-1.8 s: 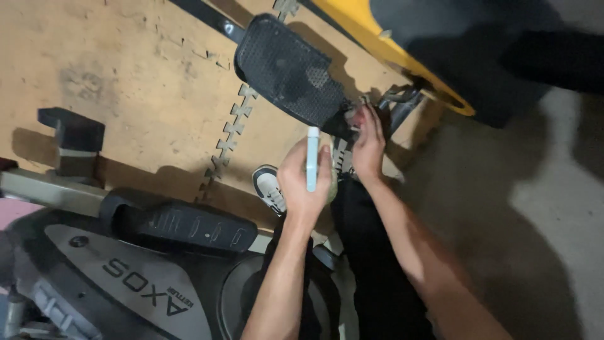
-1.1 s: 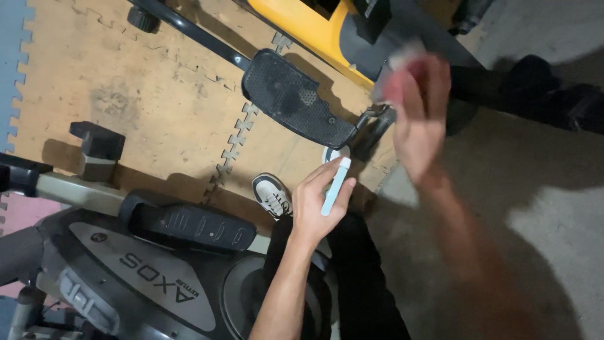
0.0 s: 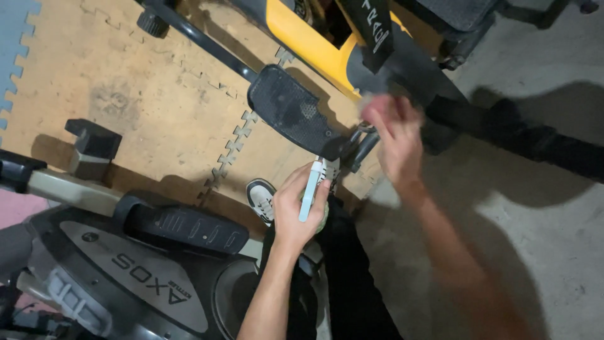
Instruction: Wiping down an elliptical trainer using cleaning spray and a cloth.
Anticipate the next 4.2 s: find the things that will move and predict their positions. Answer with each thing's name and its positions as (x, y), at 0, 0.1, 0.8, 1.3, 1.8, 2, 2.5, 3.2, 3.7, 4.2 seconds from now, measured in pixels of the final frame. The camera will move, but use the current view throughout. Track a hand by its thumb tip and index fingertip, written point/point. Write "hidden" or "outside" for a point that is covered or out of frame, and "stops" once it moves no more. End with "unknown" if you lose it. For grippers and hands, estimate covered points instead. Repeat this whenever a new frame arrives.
green spray bottle with light blue trigger head: (311, 198) (313, 198) (351, 191) (342, 200) (308, 206) (295, 203) (313, 200) (374, 211) (360, 214) (399, 218)
red and grey cleaning cloth: (385, 110) (389, 114) (393, 107) (400, 80) (327, 62) (286, 32) (375, 120) (442, 153) (429, 128) (445, 135)
left hand: (325, 182)/(321, 170) (327, 181)/(322, 168) (370, 177)/(363, 158) (358, 186)/(352, 169) (323, 191)/(314, 174) (308, 188)/(300, 176) (327, 187)/(319, 172) (391, 203)/(388, 185) (373, 203)/(367, 194) (415, 207)/(411, 196)
right hand: (387, 130)/(374, 110) (387, 134)/(393, 106) (380, 118)/(401, 89) (381, 100)/(402, 66) (324, 84)/(299, 64) (282, 51)/(263, 30) (385, 134)/(371, 119) (434, 168)/(453, 148) (420, 128)/(435, 125) (461, 131)/(462, 120)

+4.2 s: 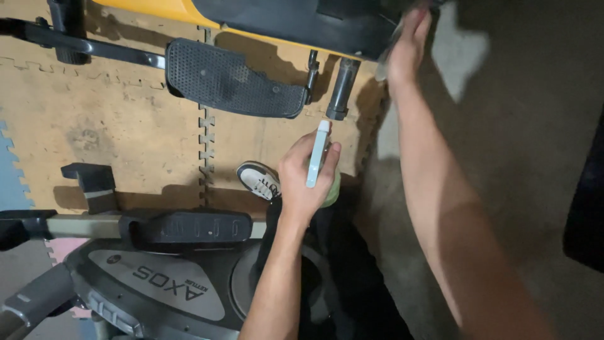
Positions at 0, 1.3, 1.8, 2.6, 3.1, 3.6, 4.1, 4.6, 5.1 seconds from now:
green spray bottle with light blue trigger head: (321, 165) (277, 167) (256, 174) (278, 172) (285, 167) (280, 168) (282, 163) (260, 165) (262, 170)
red and grey cleaning cloth: (404, 33) (272, 34) (290, 36) (380, 82) (365, 63) (363, 41) (379, 68) (361, 64) (268, 36)
left hand: (336, 146)/(328, 134) (288, 144)/(282, 130) (266, 151)/(259, 132) (292, 154)/(286, 141) (298, 151)/(291, 137) (293, 153)/(289, 138) (295, 149)/(290, 134) (271, 150)/(264, 134) (273, 156)/(267, 142)
right hand: (418, 17)/(422, 2) (293, 52)/(267, 13) (296, 66)/(259, 35) (387, 84)/(400, 59) (406, 49)/(369, 27) (393, 60)/(380, 30) (398, 63)/(386, 51) (356, 90)/(343, 67) (273, 64)/(243, 42)

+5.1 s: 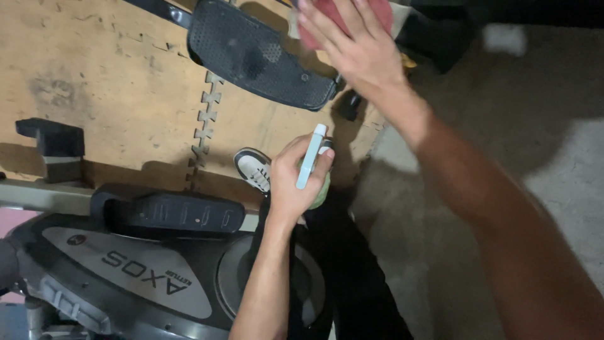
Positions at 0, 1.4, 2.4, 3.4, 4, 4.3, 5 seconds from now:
green spray bottle with light blue trigger head: (313, 166) (335, 153) (307, 168) (358, 201) (357, 200) (336, 201) (457, 219)
red and grey cleaning cloth: (342, 19) (387, 65) (349, 37) outside outside (414, 28) (496, 98)
left hand: (329, 152)/(324, 136) (349, 143)/(344, 132) (320, 156)/(313, 144) (383, 182)/(376, 164) (384, 179)/(376, 159) (360, 178)/(353, 158) (498, 205)/(501, 160)
right hand: (335, 51)/(314, 20) (388, 87)/(383, 67) (355, 59)/(331, 33) (368, 20)/outside (380, 37)/outside (395, 52)/(417, 10) (482, 114)/(512, 81)

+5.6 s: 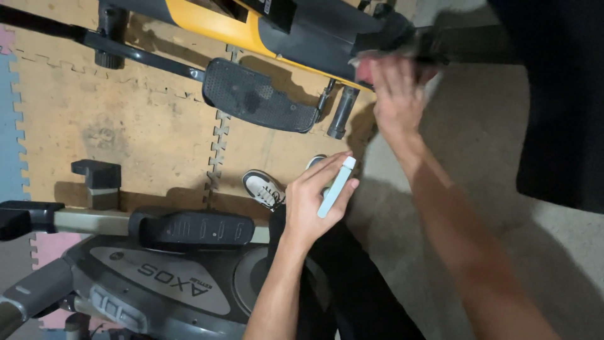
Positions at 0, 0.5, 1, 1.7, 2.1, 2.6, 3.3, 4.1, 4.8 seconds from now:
green spray bottle with light blue trigger head: (334, 193) (328, 199) (332, 206) (352, 209) (333, 210) (400, 294) outside hidden hidden
red and grey cleaning cloth: (389, 68) (363, 58) (463, 70) (408, 122) (473, 94) (493, 202) outside outside outside
left hand: (355, 181)/(349, 159) (348, 188)/(342, 163) (353, 193)/(347, 170) (373, 191)/(366, 169) (360, 184)/(353, 163) (432, 258)/(424, 225) unknown
right hand: (384, 88)/(375, 64) (362, 75)/(358, 49) (453, 108)/(467, 74) (436, 114)/(424, 93) (484, 74)/(491, 44) (546, 193)/(530, 170) outside outside outside

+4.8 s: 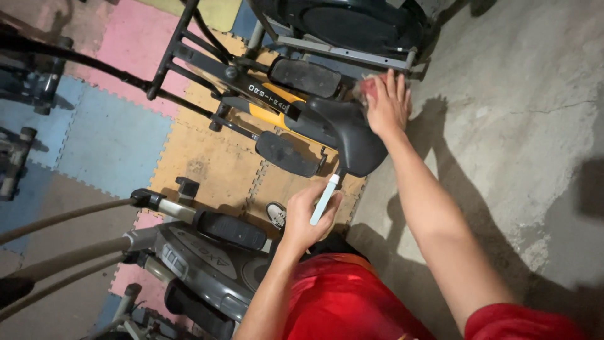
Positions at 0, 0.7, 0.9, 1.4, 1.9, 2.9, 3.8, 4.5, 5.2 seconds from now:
green spray bottle with light blue trigger head: (325, 206) (284, 186) (278, 176) (283, 151) (319, 152) (313, 164) (282, 197) (309, 192) (315, 199)
red and grey cleaning cloth: (374, 89) (347, 133) (312, 99) (358, 135) (377, 71) (351, 120) (356, 160) (340, 193) (346, 170)
left hand: (339, 198)/(335, 182) (300, 175)/(295, 165) (294, 169)/(291, 152) (299, 147)/(300, 131) (335, 142)/(334, 124) (327, 155)/(324, 140) (294, 190)/(296, 178) (310, 193)/(313, 186) (324, 196)/(319, 194)
right hand: (369, 92)/(375, 73) (344, 149)/(331, 120) (306, 105)/(306, 84) (352, 154)/(354, 126) (375, 74)/(379, 59) (341, 135)/(342, 110) (349, 174)/(356, 153) (339, 196)/(337, 189) (346, 175)/(346, 166)

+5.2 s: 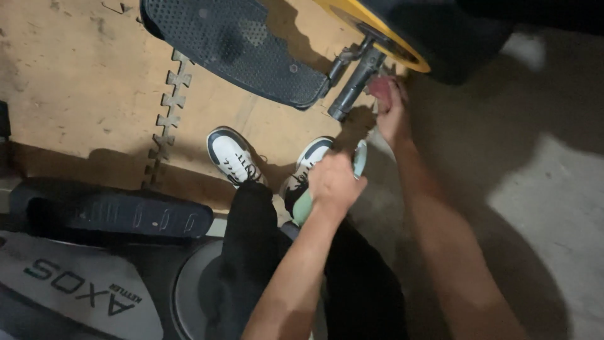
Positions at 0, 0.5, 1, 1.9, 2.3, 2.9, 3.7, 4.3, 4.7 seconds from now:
green spray bottle with light blue trigger head: (335, 181) (338, 181) (339, 180) (355, 184) (357, 179) (356, 179) (356, 179) (355, 172) (357, 172)
red and grey cleaning cloth: (382, 90) (345, 97) (353, 97) (374, 78) (358, 113) (375, 63) (374, 79) (375, 71) (378, 68)
left hand: (362, 180)/(346, 168) (364, 176)/(354, 158) (362, 178)/(356, 164) (376, 189)/(370, 164) (385, 188)/(372, 159) (387, 187)/(375, 154) (386, 185)/(374, 161) (384, 174)/(374, 147) (385, 179)/(380, 135)
right hand: (380, 103)/(384, 80) (342, 106)/(354, 88) (348, 101)/(350, 90) (378, 76)/(376, 70) (383, 89)/(387, 79) (361, 68)/(370, 50) (370, 88)/(370, 68) (368, 69)/(374, 58) (370, 71)/(384, 56)

